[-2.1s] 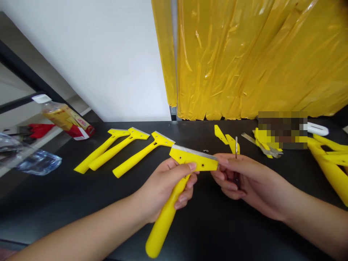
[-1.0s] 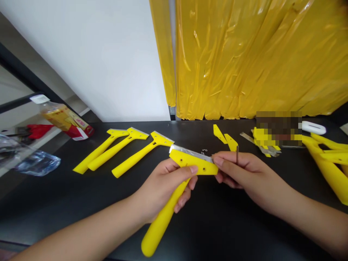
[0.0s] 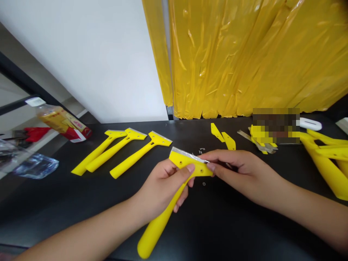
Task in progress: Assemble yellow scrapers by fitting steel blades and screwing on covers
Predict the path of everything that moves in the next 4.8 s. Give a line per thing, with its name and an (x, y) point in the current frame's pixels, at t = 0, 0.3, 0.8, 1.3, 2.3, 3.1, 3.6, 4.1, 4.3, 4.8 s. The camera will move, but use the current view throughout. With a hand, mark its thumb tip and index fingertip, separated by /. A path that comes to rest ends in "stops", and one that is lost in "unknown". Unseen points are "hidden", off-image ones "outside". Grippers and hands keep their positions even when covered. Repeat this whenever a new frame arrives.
yellow scraper with steel blade: (178, 191) (177, 192) (179, 188) (177, 188) (170, 180) (179, 193) (175, 189) (175, 190) (175, 191) (181, 199)
small dark-handled screwdriver: hidden hidden (233, 159) (236, 154) (216, 194) (228, 160) (228, 167) (229, 168) (229, 168) (224, 167)
left hand: (197, 164)/(190, 184) (196, 164)/(189, 185) (195, 161)/(193, 177) (193, 160)/(190, 181) (186, 151)/(183, 173) (191, 159)/(189, 189) (189, 157)/(186, 184) (191, 158)/(187, 185) (192, 160)/(186, 187) (199, 169)/(192, 198)
right hand: (206, 166)/(192, 164) (205, 167)/(196, 166) (207, 162)/(210, 172) (209, 159)/(218, 177) (213, 188)/(211, 193) (204, 162)/(209, 171) (214, 158)/(207, 174) (214, 162)/(211, 177) (215, 160)/(211, 177) (210, 176)/(210, 178)

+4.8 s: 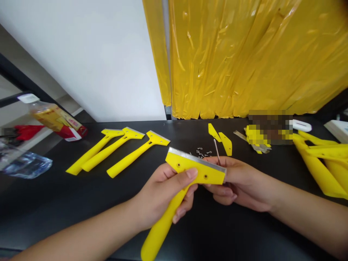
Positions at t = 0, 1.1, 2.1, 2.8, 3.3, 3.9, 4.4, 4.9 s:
yellow scraper with steel blade: (179, 196) (178, 196) (173, 187) (175, 188) (175, 187) (175, 187) (173, 183) (170, 178)
small dark-handled screwdriver: (221, 165) (220, 167) (227, 169) (226, 157) (225, 156) (225, 157) (224, 144) (237, 135)
left hand: (197, 167)/(190, 196) (198, 166)/(191, 193) (191, 157)/(184, 181) (192, 158)/(189, 178) (193, 158)/(186, 176) (193, 159)/(190, 178) (190, 155)/(187, 178) (185, 151)/(181, 172)
right hand: (207, 174)/(207, 176) (211, 171)/(210, 172) (210, 162)/(211, 175) (207, 162)/(209, 174) (204, 160)/(207, 173) (203, 162)/(209, 175) (217, 145)/(209, 158) (231, 139)/(234, 137)

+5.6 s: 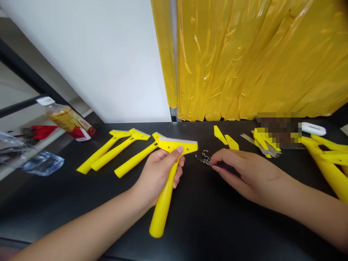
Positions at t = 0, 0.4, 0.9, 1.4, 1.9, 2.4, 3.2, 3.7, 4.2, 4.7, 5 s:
yellow scraper with steel blade: (172, 174) (172, 175) (172, 174) (172, 173) (174, 184) (174, 184) (172, 184) (171, 183) (175, 187) stops
small dark-handled screwdriver: (222, 165) (221, 164) (223, 164) (225, 162) (240, 162) (239, 163) (237, 165) (236, 165) (239, 169) (233, 172) (230, 163)
left hand: (186, 147)/(183, 165) (186, 147)/(183, 165) (186, 148)/(183, 167) (186, 147)/(181, 165) (193, 155)/(188, 171) (194, 155)/(188, 173) (192, 155)/(187, 170) (191, 154)/(186, 171) (196, 159)/(188, 179) (194, 158)/(187, 179) (193, 158)/(187, 178)
right hand: (218, 167)/(214, 167) (217, 167)/(213, 166) (218, 167)/(213, 165) (221, 166)/(217, 164) (235, 165)/(231, 164) (233, 168)/(231, 167) (231, 169)/(227, 167) (232, 168)/(228, 168) (236, 173)/(235, 170) (230, 175)/(237, 178) (234, 170)/(238, 171)

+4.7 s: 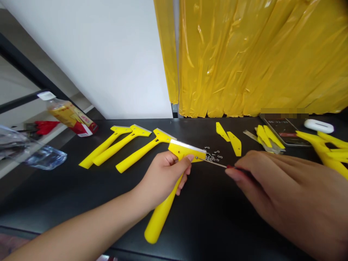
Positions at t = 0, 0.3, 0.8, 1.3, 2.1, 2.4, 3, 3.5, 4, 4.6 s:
yellow scraper with steel blade: (175, 183) (174, 182) (173, 180) (173, 178) (173, 180) (172, 178) (173, 173) (176, 169) (175, 170) (181, 175)
small dark-handled screwdriver: (235, 169) (231, 160) (230, 166) (229, 165) (226, 163) (225, 162) (226, 158) (274, 246) (243, 226) (228, 161)
small silver screw: (197, 157) (196, 158) (195, 159) (195, 158) (195, 159) (192, 157) (193, 150) (195, 149) (192, 145) (206, 154)
left hand: (195, 155)/(188, 175) (194, 155)/(187, 174) (195, 158)/(188, 174) (194, 157)/(186, 173) (193, 157)/(186, 172) (191, 155)/(185, 169) (191, 153)/(187, 165) (186, 147)/(185, 153) (187, 148)/(187, 150) (197, 156)/(199, 162)
right hand: (231, 172)/(239, 175) (236, 167)/(239, 168) (229, 169)/(235, 175) (231, 167)/(235, 172) (229, 166)/(235, 172) (224, 167)/(235, 176) (227, 163)/(225, 162) (236, 259)/outside (214, 227)/(213, 232) (225, 160)/(228, 163)

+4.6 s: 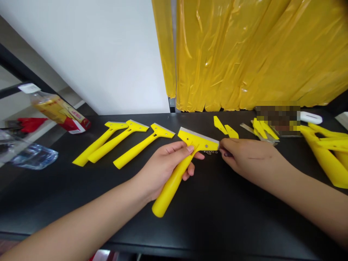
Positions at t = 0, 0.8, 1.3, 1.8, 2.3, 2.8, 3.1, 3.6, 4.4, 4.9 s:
yellow scraper with steel blade: (183, 167) (203, 188) (199, 184) (181, 158) stops
small dark-handled screwdriver: (226, 153) (248, 153) (239, 148) (253, 129) (236, 132) (235, 133) (234, 134) (235, 134) (240, 132) (241, 133)
small silver screw: (207, 146) (235, 190) (229, 176) (204, 137) (206, 140) (206, 141) (206, 141) (206, 141) (207, 144) (204, 142)
left hand: (198, 147)/(200, 154) (223, 179)/(218, 192) (215, 163)/(209, 164) (185, 134)/(183, 139) (186, 135)/(184, 142) stops
right hand: (223, 152)/(226, 155) (220, 164)/(218, 171) (215, 159)/(220, 164) (247, 119)/(239, 125) (230, 134)/(228, 134) (229, 136)/(227, 137) (227, 138)/(227, 140) (229, 138)/(229, 140) (232, 134)/(231, 137) (233, 135)/(232, 137)

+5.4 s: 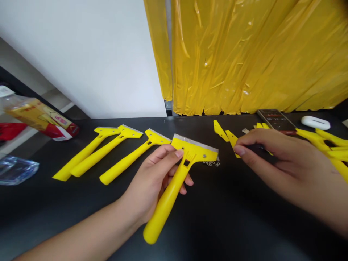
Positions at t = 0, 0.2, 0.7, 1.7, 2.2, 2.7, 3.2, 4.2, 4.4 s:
yellow scraper with steel blade: (177, 180) (177, 180) (177, 180) (177, 180) (177, 180) (177, 180) (177, 180) (181, 196) (184, 206)
small dark-handled screwdriver: (247, 148) (250, 146) (257, 145) (243, 149) (244, 148) (247, 148) (248, 148) (264, 157) (256, 162)
small silver screw: (204, 156) (205, 156) (205, 155) (204, 156) (203, 156) (204, 156) (204, 156) (214, 177) (223, 192)
small silver screw: hidden hidden hidden hidden hidden hidden hidden (210, 163) (202, 167)
left hand: (186, 150)/(180, 158) (186, 150)/(180, 158) (186, 152)/(181, 156) (186, 152)/(182, 155) (187, 151)/(181, 157) (187, 152)/(181, 156) (188, 153)/(181, 157) (198, 168)/(196, 173) (206, 180)/(203, 182)
right hand: (240, 151)/(238, 151) (242, 148)/(240, 151) (247, 144)/(245, 144) (235, 152)/(233, 152) (236, 152)/(235, 153) (238, 152)/(235, 155) (238, 151)/(236, 154) (262, 151)/(258, 151) (254, 158)/(248, 158)

